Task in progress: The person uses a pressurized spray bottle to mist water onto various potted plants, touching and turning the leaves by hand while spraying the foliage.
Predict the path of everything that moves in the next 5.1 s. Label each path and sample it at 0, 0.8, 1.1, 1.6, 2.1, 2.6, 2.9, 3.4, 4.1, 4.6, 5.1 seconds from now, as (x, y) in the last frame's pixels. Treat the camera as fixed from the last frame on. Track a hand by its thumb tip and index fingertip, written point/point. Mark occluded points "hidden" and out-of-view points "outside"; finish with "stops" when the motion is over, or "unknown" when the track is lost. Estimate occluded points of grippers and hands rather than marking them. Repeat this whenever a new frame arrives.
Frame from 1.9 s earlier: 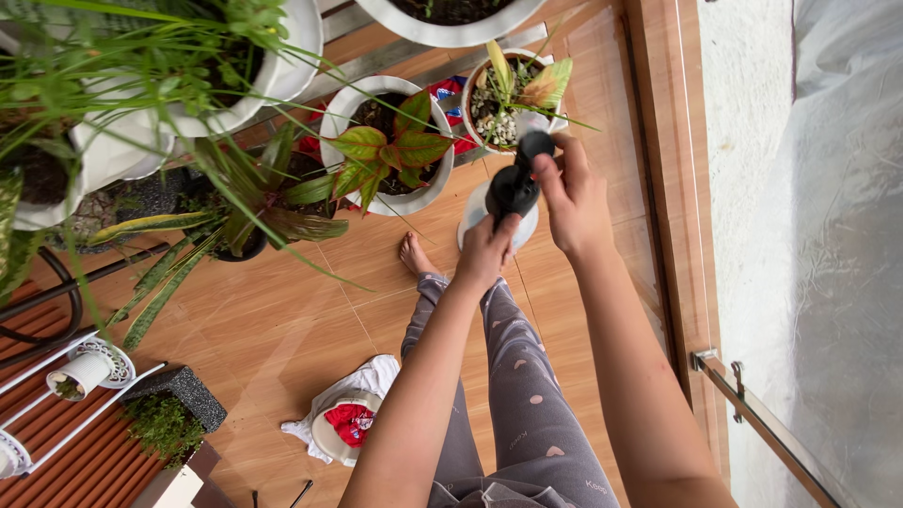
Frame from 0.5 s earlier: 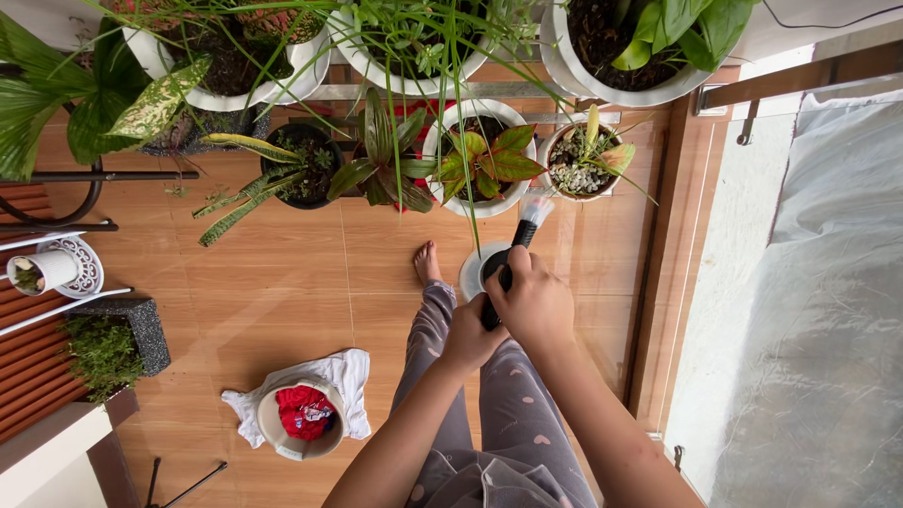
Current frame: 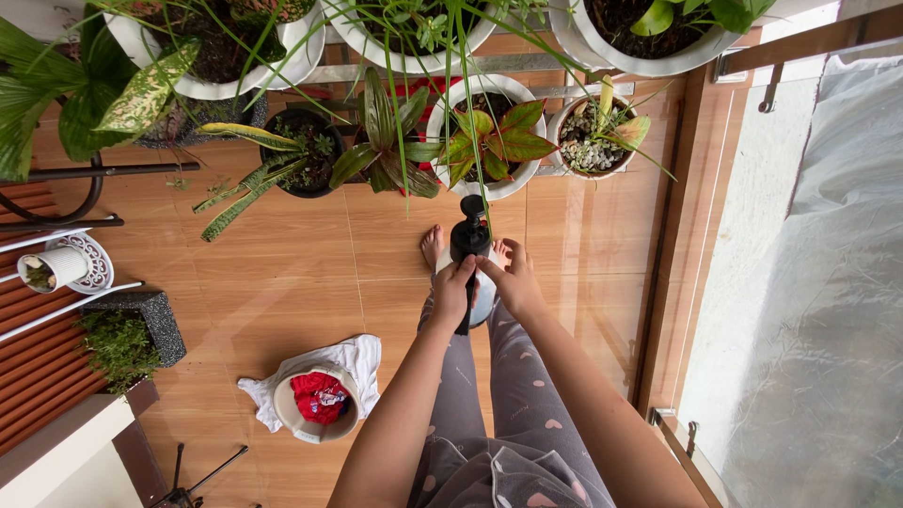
translucent pump spray bottle with black top: (470, 257) (470, 253) (489, 248) (495, 247) (484, 228) (491, 242) (535, 275) (518, 333) (408, 390) (522, 209) (583, 170)
left hand: (469, 255)/(477, 274) (470, 248)/(477, 266) (488, 246)/(494, 265) (493, 244)/(500, 263) (473, 227)/(485, 243) (488, 285)/(478, 276) (480, 303)/(515, 298) (514, 366)/(490, 320) (429, 460)/(447, 403) (580, 220)/(535, 251) (615, 156)/(595, 188)
right hand: (481, 262)/(508, 243) (489, 247)/(502, 234) (500, 241)/(513, 231) (508, 242)/(523, 227) (498, 253)/(509, 240) (477, 251)/(506, 204) (511, 346)/(542, 345) (440, 505)/outside (392, 417)/(470, 380) (767, 172)/(738, 160) (852, 99)/(813, 98)

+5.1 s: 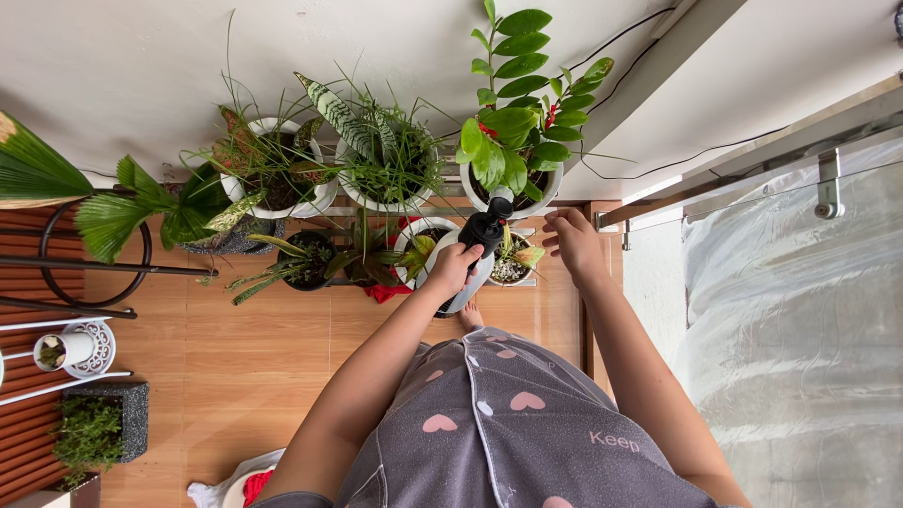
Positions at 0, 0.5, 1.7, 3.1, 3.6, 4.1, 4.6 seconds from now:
translucent pump spray bottle with black top: (467, 253) (477, 250) (397, 252) (347, 219) (366, 209) (351, 217) (393, 241)
left hand: (480, 245)/(476, 263) (503, 250)/(489, 269) (395, 251)/(404, 262) (311, 206)/(335, 224) (342, 164)/(359, 199) (324, 175)/(343, 206) (443, 255)/(429, 256)
right hand: (554, 218)/(549, 219) (569, 216)/(561, 215) (512, 228)/(505, 226) (488, 234)/(482, 232) (492, 232)/(485, 231) (484, 229)/(478, 228) (401, 207)/(412, 175)

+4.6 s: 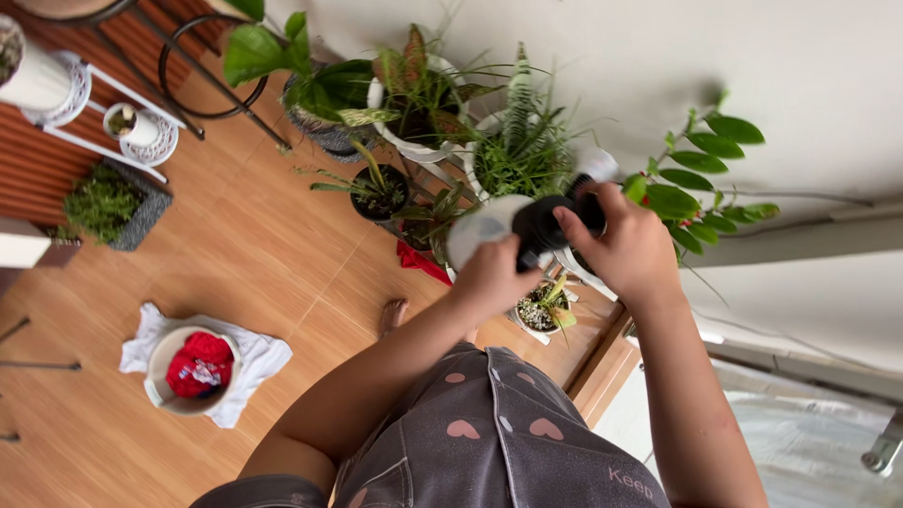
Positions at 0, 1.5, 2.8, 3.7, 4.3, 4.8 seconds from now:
translucent pump spray bottle with black top: (515, 231) (330, 199) (325, 154) (317, 146) (312, 168) (297, 173)
left hand: (540, 270)/(525, 263) (365, 248)/(360, 240) (348, 114)/(337, 132) (330, 160)/(325, 153) (338, 218)/(336, 212) (321, 217)/(312, 211)
right hand: (558, 212)/(584, 192) (363, 150)/(387, 151) (377, 192)/(405, 180) (334, 159)/(366, 144) (320, 155)/(339, 147) (310, 181)/(354, 158)

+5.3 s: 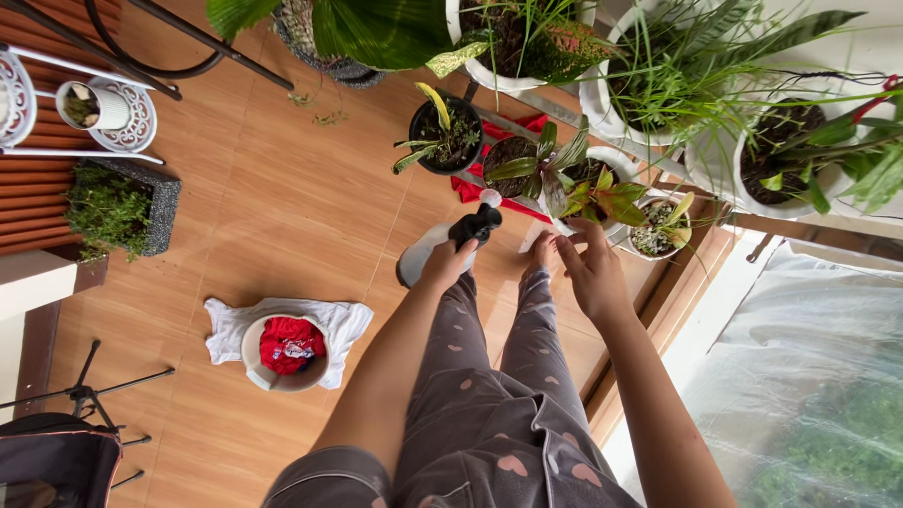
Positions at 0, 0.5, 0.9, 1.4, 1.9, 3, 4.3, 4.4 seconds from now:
translucent pump spray bottle with black top: (446, 247) (448, 236) (452, 229) (471, 225) (466, 226) (464, 239) (464, 219) (467, 216)
left hand: (475, 241)/(465, 253) (483, 234)/(469, 250) (480, 240)/(464, 248) (479, 248)/(475, 248) (471, 250)/(467, 251) (480, 256)/(470, 258) (477, 229)/(467, 237) (480, 225)/(469, 233)
right hand: (561, 241)/(574, 224) (558, 234)/(560, 227) (536, 249)/(540, 242) (530, 256)/(533, 252) (520, 250)/(522, 247) (510, 250)/(511, 247) stops

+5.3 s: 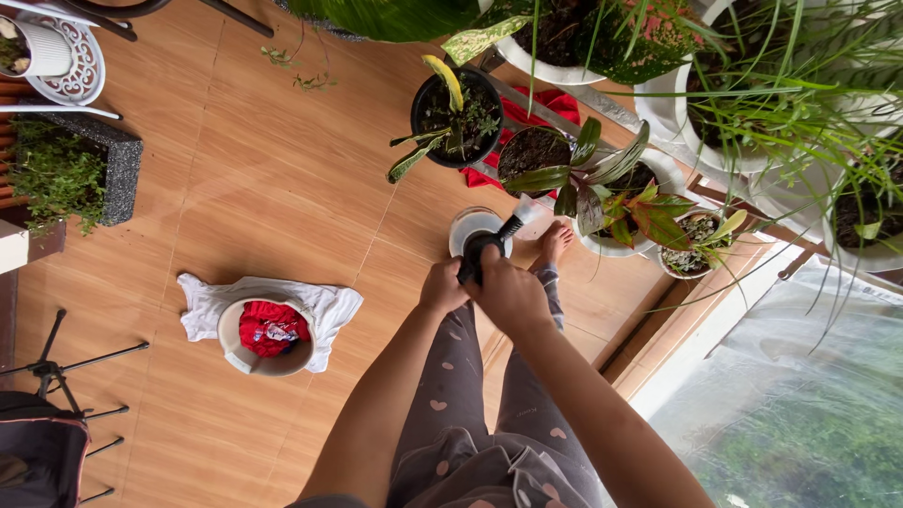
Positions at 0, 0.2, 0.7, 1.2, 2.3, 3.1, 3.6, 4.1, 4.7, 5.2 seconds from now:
translucent pump spray bottle with black top: (480, 243) (471, 232) (464, 239) (470, 220) (475, 227) (465, 238) (534, 268) (578, 295) (553, 282) (587, 294)
left hand: (478, 282)/(468, 271) (473, 270)/(466, 269) (476, 268)/(460, 270) (506, 231)/(485, 241) (517, 244)/(491, 250) (498, 260)/(471, 263) (521, 304)/(510, 300) (586, 340)/(554, 326) (587, 303)/(557, 305) (611, 311)/(576, 311)
right hand: (468, 280)/(495, 264) (461, 277)/(487, 265) (458, 249)/(489, 243) (508, 226)/(541, 206) (528, 230)/(555, 211) (524, 245)/(541, 231) (563, 304)/(588, 304) (601, 315)/(620, 308) (622, 319)/(623, 307) (647, 319)/(658, 299)

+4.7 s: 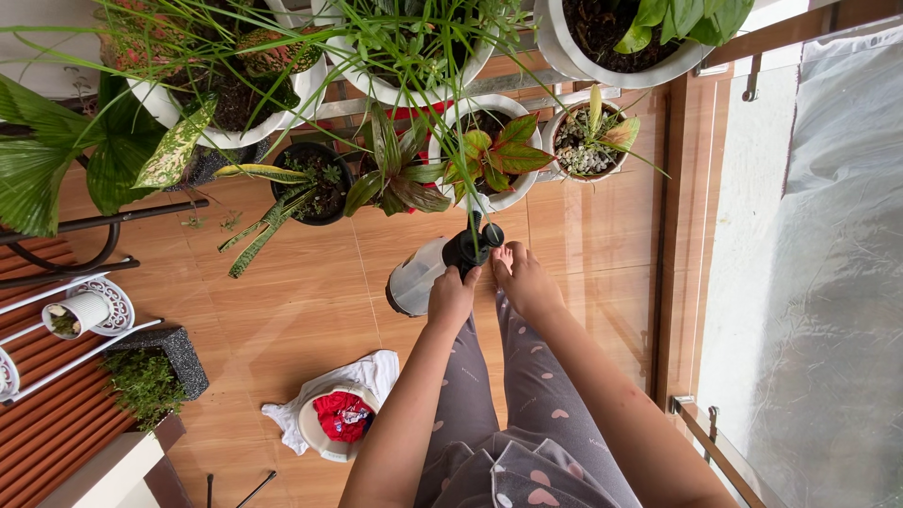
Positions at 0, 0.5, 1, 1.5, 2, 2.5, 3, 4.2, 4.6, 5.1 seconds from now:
translucent pump spray bottle with black top: (439, 267) (456, 263) (510, 253) (570, 263) (574, 251) (550, 235) (550, 225) (528, 323) (431, 463) outside
left hand: (478, 267)/(460, 282) (496, 262)/(475, 279) (507, 284)/(493, 284) (525, 311)/(517, 295) (544, 286)/(537, 277) (581, 235)/(556, 253) (576, 222)/(556, 238) (535, 370)/(514, 364) (470, 504)/(452, 487) outside
right hand: (496, 266)/(502, 252) (510, 255)/(523, 227) (513, 283)/(538, 263) (509, 328)/(527, 321) (534, 288)/(562, 286) (578, 269)/(609, 249) (601, 269)/(621, 255) (622, 329)/(632, 298) (570, 344)/(559, 307) outside

